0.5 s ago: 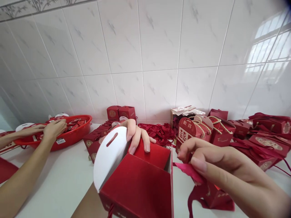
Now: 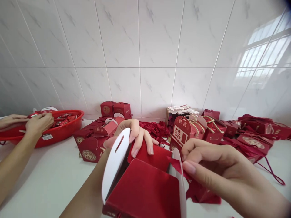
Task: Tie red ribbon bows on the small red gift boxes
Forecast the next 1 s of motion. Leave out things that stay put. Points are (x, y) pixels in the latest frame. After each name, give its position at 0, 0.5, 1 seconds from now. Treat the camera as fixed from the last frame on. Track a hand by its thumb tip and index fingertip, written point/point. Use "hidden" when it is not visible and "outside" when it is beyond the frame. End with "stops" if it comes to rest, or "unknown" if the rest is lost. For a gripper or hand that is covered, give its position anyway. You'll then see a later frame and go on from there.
small red gift box: hidden (151, 187) (156, 195)
red satin ribbon: (183, 171) (181, 178) (190, 196)
right hand: (181, 167)/(189, 183) (182, 180)/(169, 148) outside/(171, 185)

